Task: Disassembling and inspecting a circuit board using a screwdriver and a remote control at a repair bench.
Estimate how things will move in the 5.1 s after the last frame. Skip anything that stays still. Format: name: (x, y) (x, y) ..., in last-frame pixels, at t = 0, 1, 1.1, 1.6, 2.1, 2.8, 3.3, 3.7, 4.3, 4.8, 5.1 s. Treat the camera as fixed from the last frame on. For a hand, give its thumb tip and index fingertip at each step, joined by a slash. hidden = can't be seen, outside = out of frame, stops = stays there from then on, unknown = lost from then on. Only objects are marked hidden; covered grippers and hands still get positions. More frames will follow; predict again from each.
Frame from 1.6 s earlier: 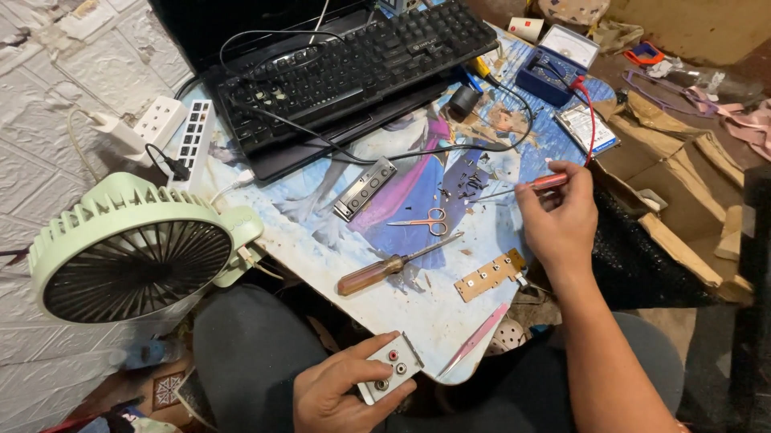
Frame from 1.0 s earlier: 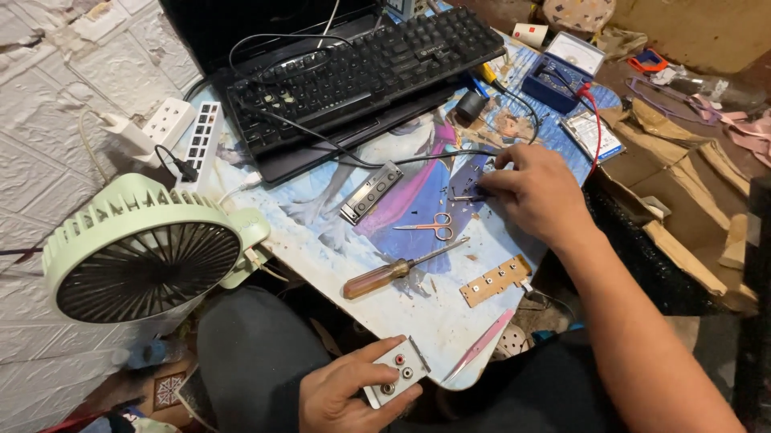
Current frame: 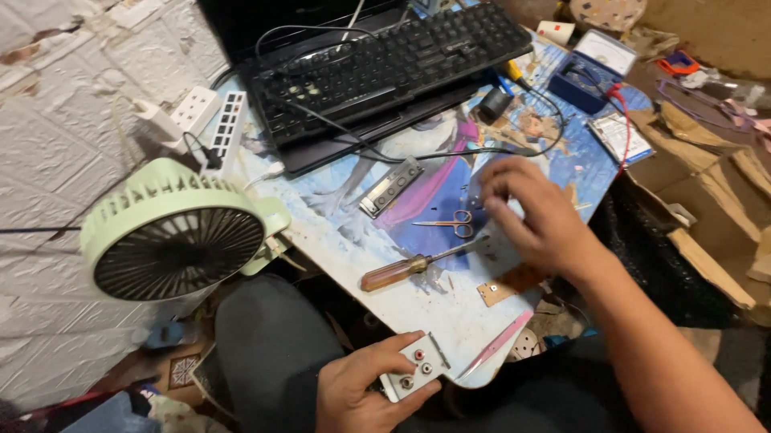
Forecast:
large brown-handled screwdriver: (419, 263) (419, 263) (419, 263) (419, 263) (419, 263) (459, 231) (417, 299) (372, 309) (368, 312) (377, 306) (379, 305)
left hand: (432, 376)/(412, 365) (442, 386)/(400, 345) (442, 386)/(397, 341) (441, 387)/(400, 350) (434, 383)/(407, 360) (439, 388)/(414, 364) (440, 389)/(418, 342) (438, 387)/(425, 353) (439, 384)/(430, 353) stops
right hand: (489, 202)/(485, 205) (419, 375)/(395, 365) (420, 378)/(404, 365) (436, 360)/(414, 352) (533, 207)/(525, 201) (442, 235)/(423, 192) (427, 306)/(419, 184) (369, 318)/(321, 219) (358, 324)/(311, 221) (379, 318)/(329, 214) (378, 317)/(332, 214)

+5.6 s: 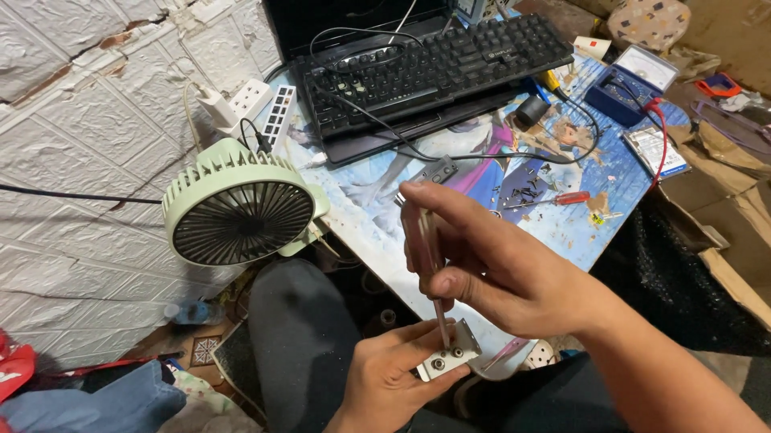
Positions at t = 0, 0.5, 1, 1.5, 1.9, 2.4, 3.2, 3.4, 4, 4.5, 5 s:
large brown-handled screwdriver: (432, 275) (453, 293) (467, 300) (470, 295) (474, 301) (472, 322) (466, 322) (468, 323) (458, 321) (455, 324) (452, 327)
green circuit board with metal jack plate: (447, 352) (449, 353) (449, 358) (453, 354) (452, 357) (436, 369) (450, 353) (448, 352) (446, 353) (432, 356) (446, 354)
left hand: (463, 363)/(461, 335) (469, 361)/(469, 334) (471, 363)/(472, 327) (471, 361)/(470, 327) (473, 360)/(473, 334) (473, 360)/(468, 349) (471, 367)/(466, 318) (472, 364)/(460, 318) (471, 365)/(459, 318) (467, 360)/(455, 329) (469, 363)/(462, 326)
right hand: (440, 286)/(407, 188) (468, 309)/(451, 216) (463, 326)/(466, 223) (459, 316)/(476, 218) (458, 330)/(488, 232) (471, 358)/(453, 271) (474, 326)/(427, 272) (490, 337)/(427, 285) (485, 340)/(412, 280) (463, 356)/(404, 298) (467, 327)/(403, 284)

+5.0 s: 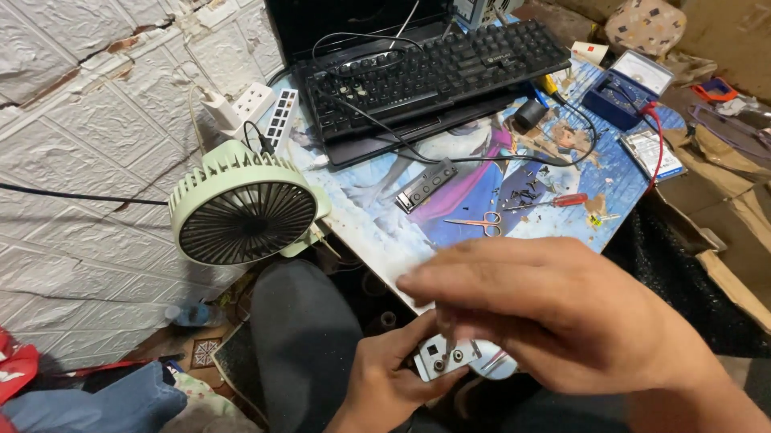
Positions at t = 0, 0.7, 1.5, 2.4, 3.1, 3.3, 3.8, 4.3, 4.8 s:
green circuit board with metal jack plate: (445, 356) (434, 359) (436, 354) (442, 354) (439, 359) (441, 363) (434, 359) (442, 366) (431, 364)
left hand: (467, 365)/(460, 329) (468, 364)/(458, 332) (464, 363)/(451, 341) (468, 364)/(456, 338) (465, 363)/(452, 344) (462, 366)/(453, 347) (453, 362)/(447, 324) (462, 369)/(456, 348) (459, 359)/(451, 342)
right hand: (463, 328)/(400, 285) (459, 342)/(399, 298) (462, 340)/(398, 280) (469, 332)/(415, 297) (453, 337)/(417, 273) (458, 336)/(417, 283) (448, 327)/(429, 274) (450, 352)/(438, 346) (443, 346)/(442, 351)

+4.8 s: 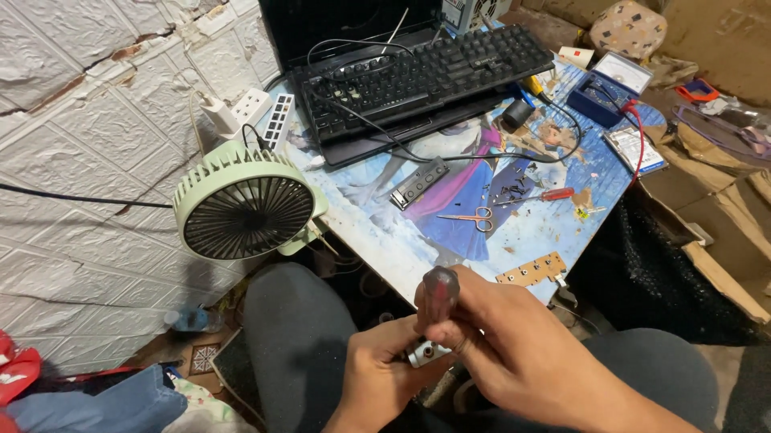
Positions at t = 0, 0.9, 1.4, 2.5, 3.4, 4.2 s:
large brown-handled screwdriver: (438, 306) (392, 217) (406, 228) stops
green circuit board with metal jack plate: (428, 352) (403, 337) (403, 333) (382, 355) (543, 429) (524, 413)
left hand: (454, 347)/(447, 330) (423, 348)/(412, 313) (420, 343)/(407, 304) (401, 373)/(386, 323) outside/(573, 387) outside/(552, 370)
right hand: (436, 325)/(436, 334) (391, 232)/(404, 219) (527, 237)/(522, 243) (643, 373)/(635, 371) (534, 415)/(514, 400) (526, 407)/(499, 364)

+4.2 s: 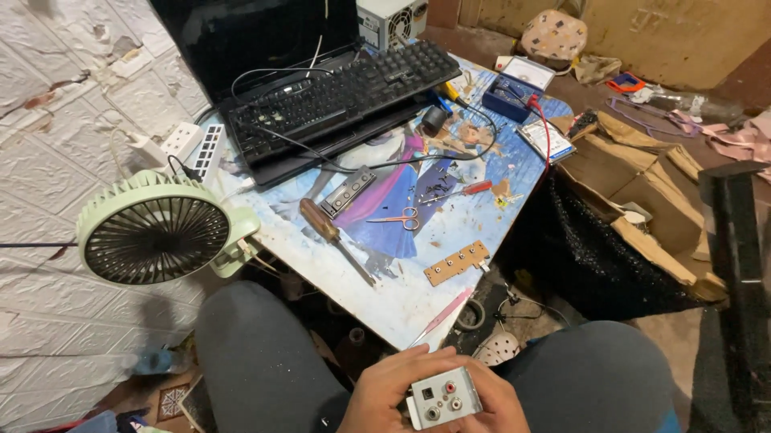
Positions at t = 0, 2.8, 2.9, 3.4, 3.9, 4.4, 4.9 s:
green circuit board with metal jack plate: (443, 398) (374, 325) (364, 328) (363, 336) (376, 362) (390, 349) (407, 349)
black brush with thin tail handle: hidden (366, 30) (370, 31) (462, 155) (564, 254) (474, 334) (478, 327)
left hand: (464, 409)/(465, 352) (359, 332)/(374, 314) (367, 333)/(369, 308) (381, 354)/(376, 302) (405, 361)/(383, 328) (416, 353)/(391, 317) (431, 349)/(409, 314)
right hand: (448, 393)/(430, 357) (407, 27)/(398, 21) (423, 46)/(412, 33) (456, 274)/(440, 240) (579, 329)/(505, 263) (515, 349)/(482, 334) (542, 365)/(489, 315)

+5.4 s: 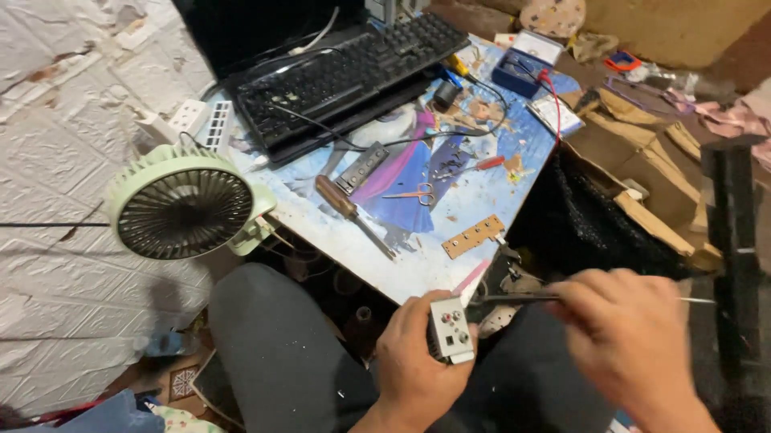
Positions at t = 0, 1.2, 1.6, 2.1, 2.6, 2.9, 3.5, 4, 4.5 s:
green circuit board with metal jack plate: (451, 330) (456, 335) (457, 332) (457, 339) (388, 339) (366, 346) (397, 371) (407, 371) (400, 368)
black brush with thin tail handle: (536, 300) (558, 296) (504, 346) (502, 309) (525, 294) (485, 309) (416, 316) (446, 288) (400, 329)
left hand: (479, 329)/(453, 295) (484, 337)/(461, 296) (485, 342)/(459, 296) (480, 342)/(458, 301) (366, 305)/(358, 241) (308, 284)/(327, 229) (356, 307)/(381, 270) (353, 286)/(400, 269) (356, 282)/(402, 264)
right hand: (550, 313)/(544, 304) (576, 322)/(548, 299) (569, 361)/(519, 316) (543, 315)/(511, 290) (536, 303)/(524, 289) (499, 312)/(485, 301) (446, 301)/(414, 307) (453, 285)/(434, 287) (416, 324)/(405, 317)

